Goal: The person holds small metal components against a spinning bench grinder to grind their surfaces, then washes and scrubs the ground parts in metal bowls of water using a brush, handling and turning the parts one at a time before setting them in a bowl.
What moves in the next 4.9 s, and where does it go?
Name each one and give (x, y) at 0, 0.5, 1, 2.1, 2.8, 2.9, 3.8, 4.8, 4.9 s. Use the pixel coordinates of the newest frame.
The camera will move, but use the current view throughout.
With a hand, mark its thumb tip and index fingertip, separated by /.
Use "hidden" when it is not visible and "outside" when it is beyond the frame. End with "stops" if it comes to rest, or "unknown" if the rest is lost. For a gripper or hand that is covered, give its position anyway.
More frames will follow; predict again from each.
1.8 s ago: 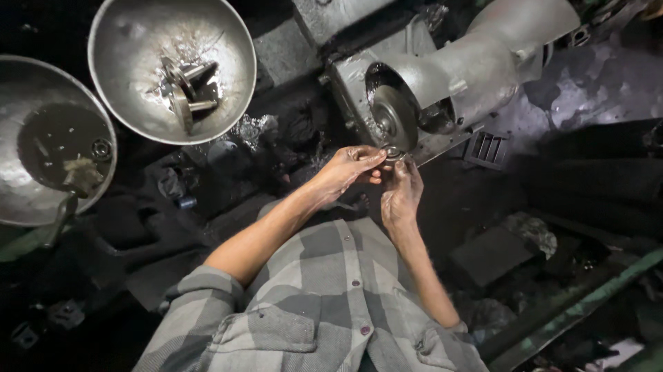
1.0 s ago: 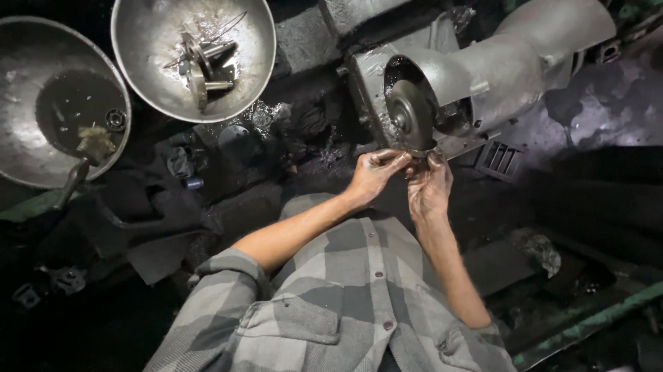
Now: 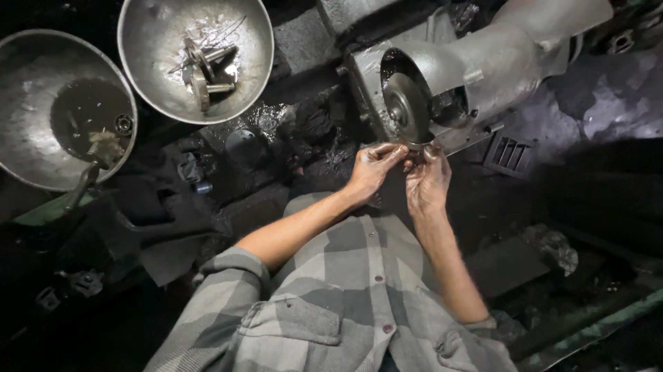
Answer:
small steel ball bearing: (416, 146) (425, 164) (405, 140) (400, 147) (403, 135) (403, 145) (401, 162) (416, 163) (424, 154)
left hand: (403, 150)/(409, 147) (412, 170)/(418, 166) (397, 149)/(402, 147) (390, 159)/(393, 163) (394, 139)/(400, 142) (390, 151)/(398, 153) (390, 165)/(394, 169) (406, 163)/(410, 164) (409, 156)/(414, 158)
right hand: (429, 148)/(425, 142) (424, 172)/(434, 157) (407, 147)/(404, 148) (408, 155)/(407, 150) (404, 142)/(401, 141) (407, 152)/(402, 150) (410, 163)/(405, 155) (421, 169)/(420, 160) (422, 159)/(425, 150)

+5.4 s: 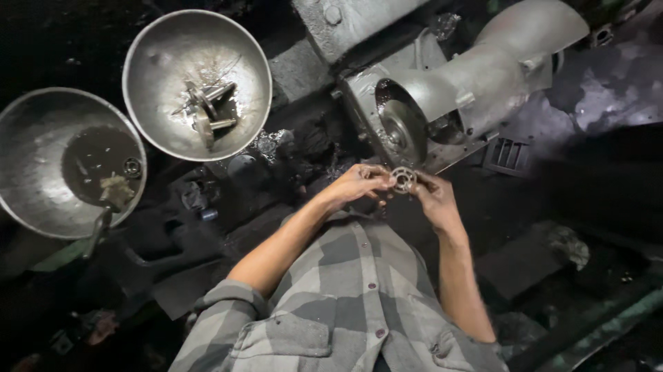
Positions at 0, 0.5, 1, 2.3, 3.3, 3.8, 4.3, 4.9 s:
small steel ball bearing: (402, 180) (401, 157) (407, 165) (347, 176) (82, 169) (88, 169) stops
small steel ball bearing: (132, 167) (132, 167) (132, 167) (132, 167) (132, 167) (136, 166) (114, 159) (183, 124)
left hand: (390, 182)/(394, 183) (397, 162)/(402, 163) (396, 168)/(404, 171) (352, 187)/(354, 181) (95, 160)/(67, 151) (162, 165)/(146, 162) (112, 142)/(121, 156) (181, 131)/(194, 122)
right hand: (410, 184)/(406, 173) (406, 163)/(405, 161) (416, 171)/(417, 163) (353, 187)/(354, 166) (310, 182)/(304, 176) (315, 182)/(309, 176) (318, 194)/(312, 188) (326, 193)/(321, 185)

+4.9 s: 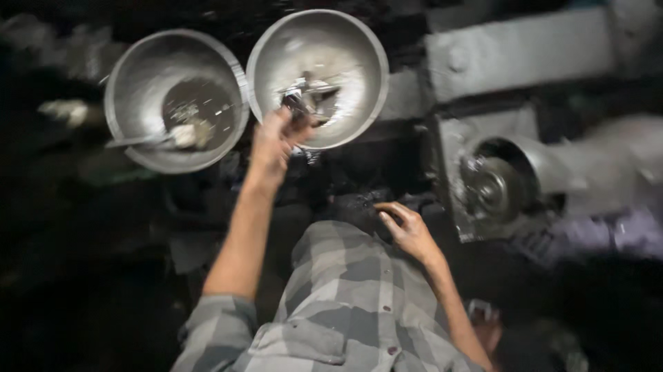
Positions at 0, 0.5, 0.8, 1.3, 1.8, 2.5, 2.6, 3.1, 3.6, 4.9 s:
small steel ball bearing: (295, 107) (449, 217) (467, 216) (473, 216) (475, 215) (475, 226) (479, 225) (482, 219) (483, 219) (499, 237)
left hand: (285, 112)/(297, 108) (437, 219)/(439, 221) (459, 215)/(462, 219) (463, 211)/(467, 218) (465, 208)/(467, 215) (463, 221)/(468, 220) (466, 221)/(471, 219) (468, 220)/(474, 221) (470, 217)/(473, 217) (484, 240)/(494, 238)
right hand: (381, 215)/(377, 206) (453, 230)/(443, 209) (473, 226)/(464, 220) (478, 224)/(469, 219) (481, 223)/(471, 214) (494, 226)/(478, 213) (497, 226)/(481, 214) (498, 225)/(483, 215) (498, 222)/(485, 215) (494, 244)/(504, 233)

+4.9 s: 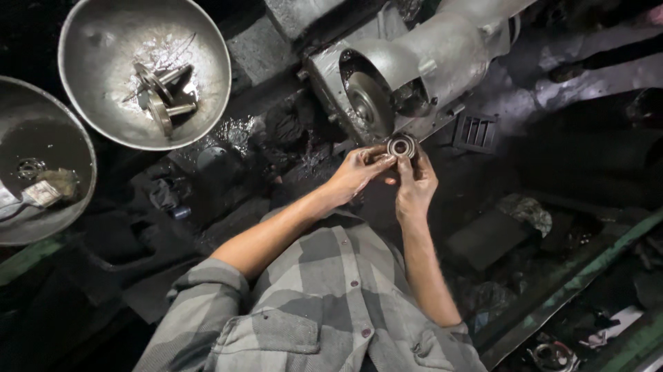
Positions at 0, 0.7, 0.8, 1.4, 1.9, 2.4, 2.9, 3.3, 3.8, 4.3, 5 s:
small steel ball bearing: (401, 148) (374, 150) (382, 147) (372, 160) (380, 144) (385, 157) (374, 137) (397, 144) (376, 160) (379, 146) (374, 139)
left hand: (391, 157)/(400, 150) (366, 158)/(374, 159) (376, 150)/(383, 150) (359, 165)/(359, 166) (373, 137)/(381, 140) (371, 158)/(374, 155) (364, 139)/(370, 140) (382, 145)/(388, 143) (366, 159)/(369, 159) (370, 146)/(376, 149) (362, 140)/(368, 146)
right hand: (402, 156)/(408, 141) (379, 159)/(377, 155) (385, 150)/(384, 145) (380, 160)/(378, 149) (386, 142)/(389, 136) (396, 153)/(394, 145) (377, 144)/(375, 140) (395, 147)/(395, 140) (384, 162)/(381, 152) (389, 151)/(390, 143) (385, 147)/(380, 140)

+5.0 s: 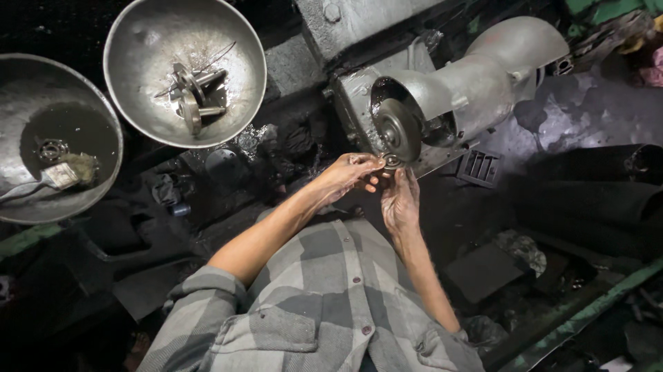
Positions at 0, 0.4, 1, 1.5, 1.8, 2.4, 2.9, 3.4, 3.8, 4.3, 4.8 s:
small steel ball bearing: (391, 162) (391, 171) (403, 170) (403, 166) (404, 166) (403, 170) (415, 181) (392, 162) (403, 177) (389, 178) (390, 156)
left hand: (381, 162)/(385, 168) (380, 175)/(387, 175) (390, 173)/(396, 170) (390, 171)/(396, 168) (390, 169)/(397, 166) (391, 171)/(398, 169) (401, 186)/(406, 181) (385, 169)/(390, 168) (393, 181)/(396, 182) (375, 179)/(380, 183) (383, 159)/(389, 162)
right hand: (400, 171)/(396, 164) (404, 178)/(394, 167) (418, 172)/(409, 164) (417, 168)/(407, 161) (417, 167)/(408, 161) (417, 173)/(409, 165) (413, 185)/(417, 173) (391, 169)/(388, 165) (403, 184)/(407, 174) (395, 183)/(395, 172) (392, 163)/(390, 160)

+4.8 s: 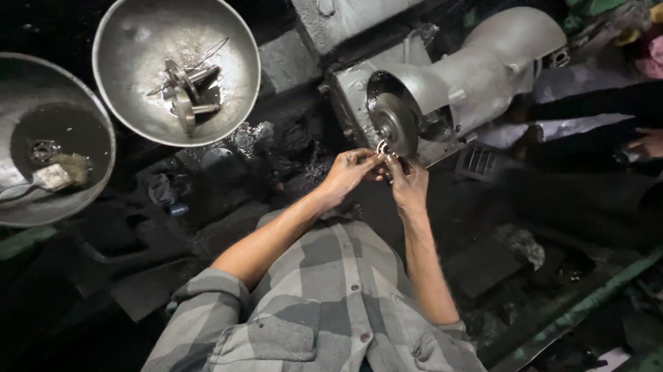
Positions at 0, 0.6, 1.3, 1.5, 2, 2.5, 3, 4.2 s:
small steel ball bearing: (387, 151) (396, 160) (403, 164) (385, 153) (393, 179) (387, 161) (389, 159) (397, 164)
left hand: (380, 155)/(387, 157) (390, 163)/(397, 161) (392, 163)/(397, 165) (376, 157)/(381, 160) (383, 180)/(387, 185) (380, 161)/(386, 166) (379, 158)/(386, 160) (386, 168)/(392, 164)
right hand: (390, 158)/(387, 156) (401, 165)/(401, 162) (403, 169)/(402, 161) (388, 160)/(385, 157) (395, 185)/(402, 167) (392, 169)/(393, 164) (393, 166)/(391, 163) (413, 165)/(400, 158)

